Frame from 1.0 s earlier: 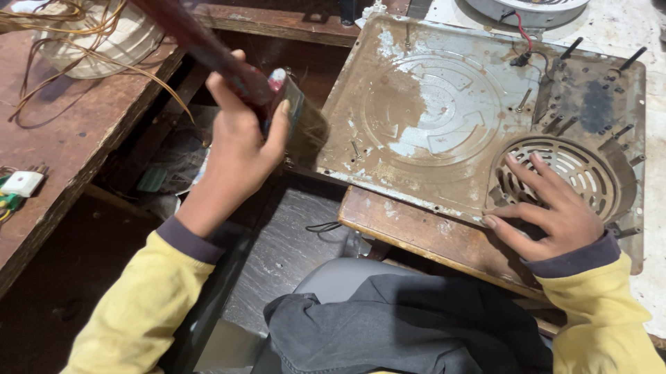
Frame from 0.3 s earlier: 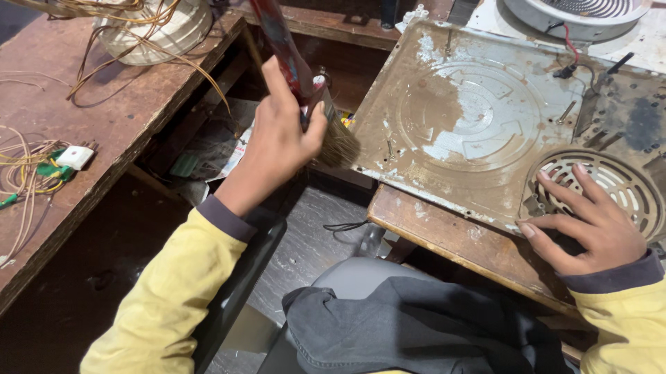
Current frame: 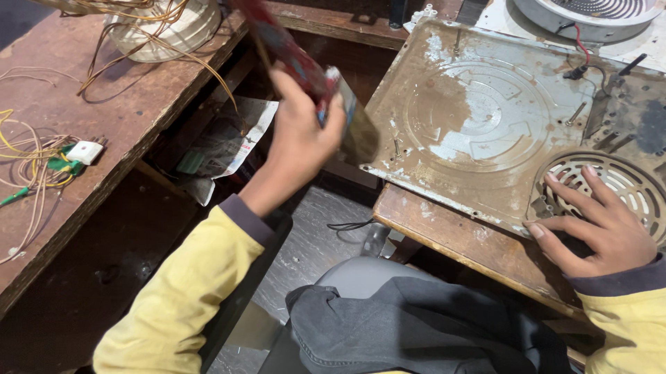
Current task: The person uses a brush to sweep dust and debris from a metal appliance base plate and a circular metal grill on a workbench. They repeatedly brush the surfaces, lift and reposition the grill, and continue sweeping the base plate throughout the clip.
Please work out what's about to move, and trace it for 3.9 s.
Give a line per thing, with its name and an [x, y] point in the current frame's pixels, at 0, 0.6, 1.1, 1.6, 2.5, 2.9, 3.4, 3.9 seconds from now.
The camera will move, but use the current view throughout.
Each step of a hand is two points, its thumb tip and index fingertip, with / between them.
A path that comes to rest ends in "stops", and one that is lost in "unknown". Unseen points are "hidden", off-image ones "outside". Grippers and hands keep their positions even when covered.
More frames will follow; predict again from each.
red-handled paintbrush: [310, 79] [288, 75] [316, 66] [296, 63] [303, 76] [304, 74] [317, 74] [310, 68]
left hand: [334, 94]/[284, 50] [322, 98]/[278, 58] [344, 92]/[311, 57] [322, 89]/[276, 39] [330, 103]/[291, 46] [330, 95]/[285, 42] [340, 102]/[300, 46] [332, 92]/[296, 33]
right hand: [546, 235]/[535, 224] [546, 235]/[534, 227] [537, 237]/[539, 229] [534, 242]/[536, 233] [539, 224]/[539, 202] [537, 226]/[538, 208] [541, 227]/[544, 208] [539, 225]/[544, 209]

